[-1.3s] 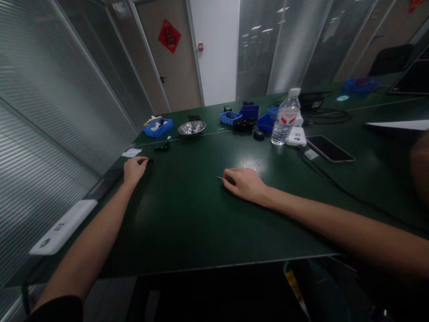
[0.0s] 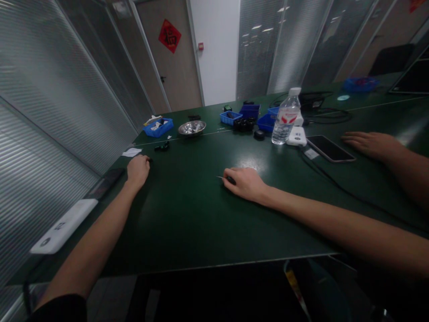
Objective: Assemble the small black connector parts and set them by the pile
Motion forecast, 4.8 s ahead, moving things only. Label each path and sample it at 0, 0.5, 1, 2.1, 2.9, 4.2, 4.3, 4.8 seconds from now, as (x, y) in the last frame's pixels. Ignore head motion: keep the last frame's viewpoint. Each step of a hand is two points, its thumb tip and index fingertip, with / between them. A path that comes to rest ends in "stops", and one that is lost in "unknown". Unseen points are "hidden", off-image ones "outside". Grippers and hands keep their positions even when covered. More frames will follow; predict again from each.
small black connector part: (149, 160) (150, 160) (150, 160) (207, 181) (221, 199) (219, 196) stops
left hand: (148, 162)/(150, 161) (149, 162)/(150, 161) (149, 161)/(150, 161) (204, 184)/(204, 184) (220, 206)/(223, 201) (219, 202)/(223, 195) stops

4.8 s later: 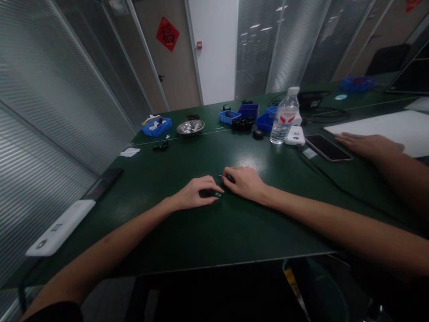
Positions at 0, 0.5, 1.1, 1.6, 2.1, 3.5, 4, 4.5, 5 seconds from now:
small black connector part: (219, 195) (217, 192) (217, 196) (216, 194) (216, 195) (213, 179) (214, 180) (204, 187) (199, 192)
small black-handled screwdriver: (229, 177) (229, 177) (229, 177) (229, 177) (229, 178) (228, 180) (228, 182) (221, 187) (214, 194)
left hand: (216, 200)/(224, 194) (216, 198)/(221, 192) (216, 201)/(222, 197) (216, 200)/(226, 195) (216, 200)/(226, 194) (211, 181)/(215, 178) (211, 182)/(216, 179) (204, 190)/(208, 188) (198, 194)/(201, 191)
right hand: (224, 179)/(226, 179) (224, 179)/(226, 179) (224, 179)/(226, 179) (224, 179)/(226, 178) (224, 179)/(227, 179) (223, 182)/(224, 181) (223, 183)/(224, 182) (215, 189)/(217, 188) (208, 194)/(211, 195)

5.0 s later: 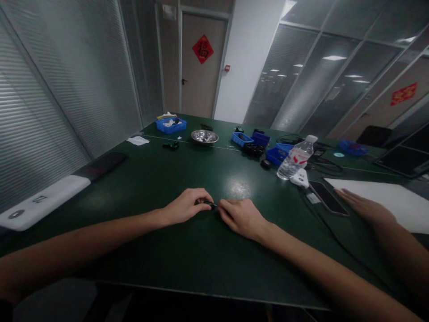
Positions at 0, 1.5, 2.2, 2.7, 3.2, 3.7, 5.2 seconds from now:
small black-handled screwdriver: (227, 213) (227, 220) (228, 215) (229, 214) (229, 211) (226, 208) (233, 206)
left hand: (212, 209)/(214, 207) (215, 219)/(219, 216) (208, 217)/(215, 202) (207, 209)/(211, 205) (204, 205)/(210, 200) (205, 209)/(212, 201) (208, 217)/(215, 218)

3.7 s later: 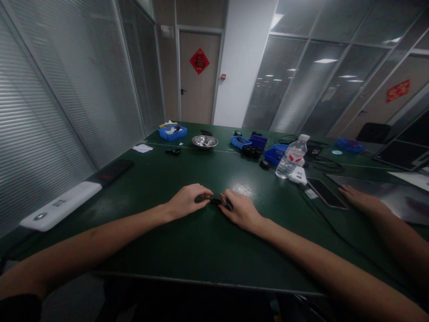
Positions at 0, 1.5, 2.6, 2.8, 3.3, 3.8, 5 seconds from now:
small black connector part: (216, 199) (218, 204) hidden hidden (154, 161) hidden (157, 161)
left hand: (209, 204)/(215, 197) (212, 211)/(218, 211) (157, 164)/(159, 165) (158, 164)/(158, 165) (155, 162)/(155, 160) (157, 159)/(158, 159) (156, 156)/(157, 155)

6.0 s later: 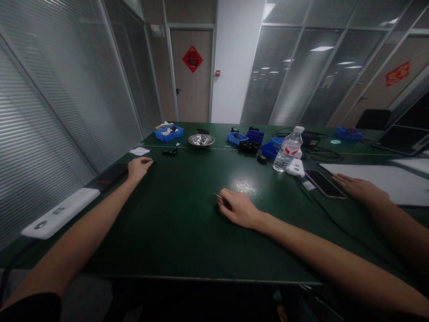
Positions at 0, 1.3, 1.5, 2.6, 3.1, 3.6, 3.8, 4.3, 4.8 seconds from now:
small black connector part: (153, 163) hidden hidden (150, 160) (151, 161) (150, 160) (150, 159) (200, 187) (218, 200)
left hand: (152, 162)/(151, 161) (156, 164)/(157, 163) (155, 164)/(157, 163) (153, 161)/(152, 156) (155, 162)/(154, 158) (156, 162)/(155, 157) (156, 160)/(157, 156) (205, 186)/(209, 184) (217, 202)/(218, 198)

